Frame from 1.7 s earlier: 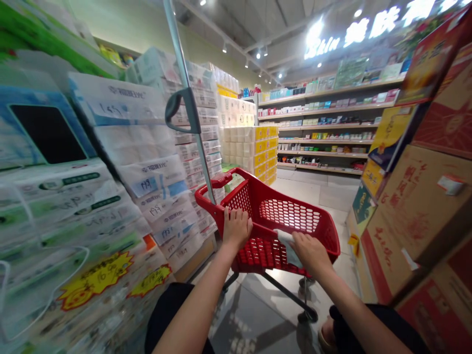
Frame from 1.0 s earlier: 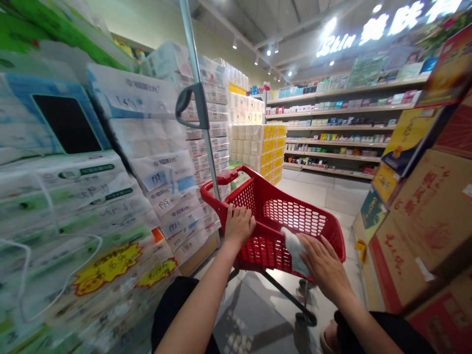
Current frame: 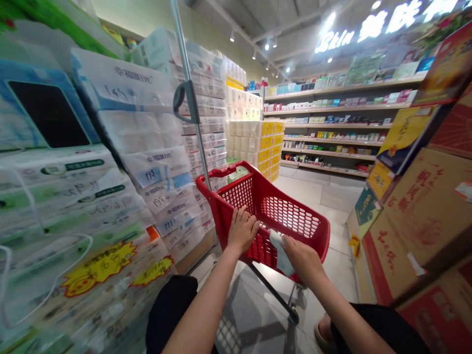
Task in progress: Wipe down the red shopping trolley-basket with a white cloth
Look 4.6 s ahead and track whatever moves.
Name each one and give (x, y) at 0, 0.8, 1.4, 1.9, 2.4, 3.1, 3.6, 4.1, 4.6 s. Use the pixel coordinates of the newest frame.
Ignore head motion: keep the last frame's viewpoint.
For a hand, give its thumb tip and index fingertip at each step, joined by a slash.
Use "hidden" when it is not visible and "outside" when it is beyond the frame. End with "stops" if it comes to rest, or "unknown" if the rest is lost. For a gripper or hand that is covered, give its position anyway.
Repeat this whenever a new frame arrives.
red shopping trolley: (264, 218) (257, 211) (261, 217) (258, 218) (256, 217) (259, 217) (259, 219) (259, 222) (262, 224)
white cloth: (281, 251) (275, 258) (303, 255) (291, 263) (301, 245) (305, 253) (280, 272) (301, 268) (274, 274)
left hand: (258, 223)/(257, 223) (272, 235)/(271, 236) (282, 244)/(282, 248) (265, 242)/(266, 247) (268, 241)/(268, 246) (274, 244)/(275, 248) (268, 245)/(270, 250) (266, 249)/(268, 255) (254, 247)/(255, 252)
right hand: (286, 246)/(287, 246) (279, 249)/(281, 253) (313, 254)/(307, 249) (293, 269)/(287, 262) (310, 274)/(305, 263) (309, 244)/(307, 249) (283, 269)/(285, 270) (305, 260)/(308, 263) (274, 273)/(285, 269)

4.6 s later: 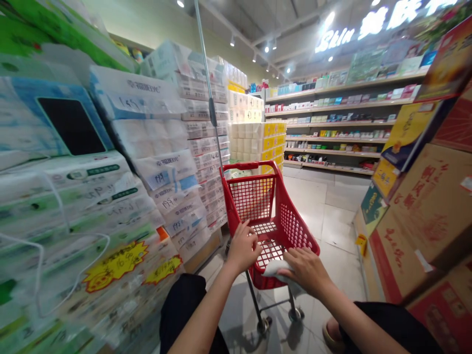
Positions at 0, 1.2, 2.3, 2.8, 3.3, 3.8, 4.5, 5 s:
red shopping trolley: (265, 222) (274, 218) (267, 219) (268, 217) (272, 219) (278, 217) (281, 218) (283, 218)
white cloth: (279, 269) (286, 262) (279, 260) (266, 255) (281, 239) (282, 233) (293, 227) (271, 242)
left hand: (259, 245)/(259, 249) (278, 262)/(275, 263) (260, 252)/(260, 260) (251, 245)/(250, 252) (241, 248)/(240, 256) (278, 249)/(269, 245) (264, 252)/(257, 250) (262, 252)/(257, 248)
right hand: (279, 268)/(290, 265) (293, 263)/(289, 256) (283, 256)/(277, 251) (266, 249)/(269, 249) (281, 232)/(282, 234) (285, 224)/(285, 224) (299, 228)/(290, 223) (276, 241)/(271, 233)

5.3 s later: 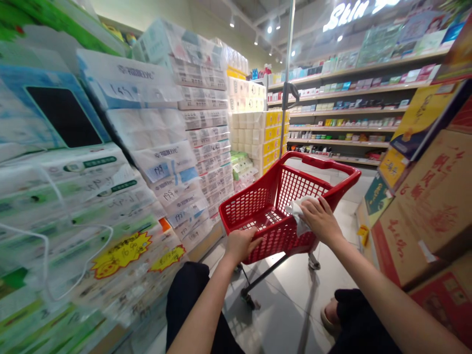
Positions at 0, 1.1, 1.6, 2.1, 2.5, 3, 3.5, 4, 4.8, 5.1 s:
red shopping trolley: (284, 208) (300, 212) (300, 211) (303, 212) (304, 211) (293, 213) (283, 208) (279, 210) (276, 214) (275, 216)
white cloth: (300, 213) (266, 225) (312, 207) (286, 225) (289, 222) (301, 229) (272, 238) (294, 215) (309, 209) (299, 217)
left hand: (261, 239)/(254, 237) (254, 236)/(254, 221) (263, 235)/(257, 219) (264, 238)/(258, 216) (267, 238)/(262, 215) (275, 244)/(265, 221) (264, 242)/(266, 219) (263, 247)/(260, 239) unknown
right hand: (301, 217)/(296, 209) (265, 239)/(265, 221) (305, 223)/(308, 210) (288, 240)/(284, 222) (280, 237)/(285, 220) (301, 225)/(300, 209) (265, 241)/(264, 236) (294, 214)/(292, 207) (314, 217)/(305, 204) (307, 217)/(296, 207)

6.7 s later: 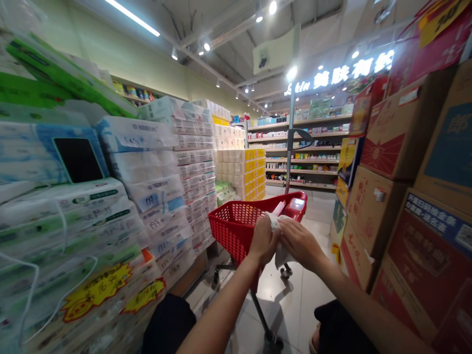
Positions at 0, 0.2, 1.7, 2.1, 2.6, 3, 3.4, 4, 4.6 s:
red shopping trolley: (254, 230) (254, 230) (255, 216) (252, 218) (257, 218) (258, 219) stops
white cloth: (278, 238) (274, 233) (256, 206) (277, 211) (248, 213) (276, 214) (258, 216) (270, 216) (262, 219)
left hand: (275, 227)/(275, 220) (271, 223)/(272, 218) (253, 216)/(250, 212) (246, 217)/(239, 213) (242, 216)/(240, 214) (249, 217)/(243, 215) (249, 218)/(246, 215) (256, 220)/(247, 215) (255, 220)/(249, 216)
right hand: (284, 235)/(275, 224) (280, 239)/(269, 228) (256, 211)/(251, 201) (279, 205)/(276, 199) (247, 214)/(242, 203) (279, 208)/(278, 202) (255, 211)/(253, 203) (276, 208)/(275, 202) (258, 201)/(258, 204)

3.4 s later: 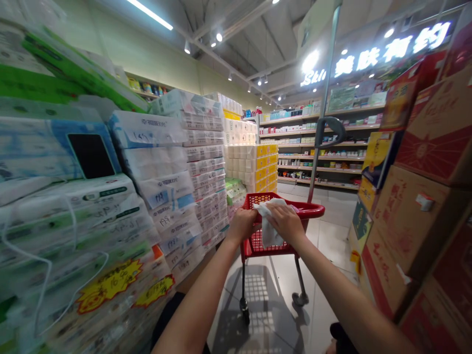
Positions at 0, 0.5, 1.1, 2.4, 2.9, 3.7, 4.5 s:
red shopping trolley: (273, 224) (273, 226) (274, 227) (262, 229) stops
white cloth: (271, 221) (285, 221) (275, 225) (275, 227) (299, 237) (266, 228) (283, 228)
left hand: (261, 223)/(257, 218) (269, 226)/(259, 219) (267, 225)/(260, 220) (263, 218)/(262, 206) (258, 220)/(259, 209) (256, 221)/(259, 210) (261, 219)/(263, 209)
right hand: (269, 216)/(266, 206) (292, 213)/(291, 206) (271, 204)/(271, 207) (284, 227)/(275, 214) (290, 215)/(293, 222) (272, 238)/(260, 223) (285, 232)/(284, 219)

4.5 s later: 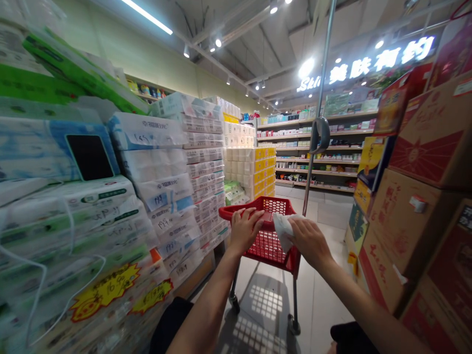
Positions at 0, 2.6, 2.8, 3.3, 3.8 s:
red shopping trolley: (265, 233) (261, 234) (267, 235) (272, 241) (273, 241)
white cloth: (285, 230) (280, 216) (273, 230) (268, 240) (258, 209)
left hand: (262, 221)/(264, 211) (265, 226)/(267, 221) (263, 226)/(260, 230) (247, 227)/(249, 229) (244, 226)/(246, 229)
right hand: (287, 234)/(285, 221) (285, 216)/(279, 218) (274, 227)/(270, 226) (270, 239)/(268, 227) (261, 192)/(259, 187)

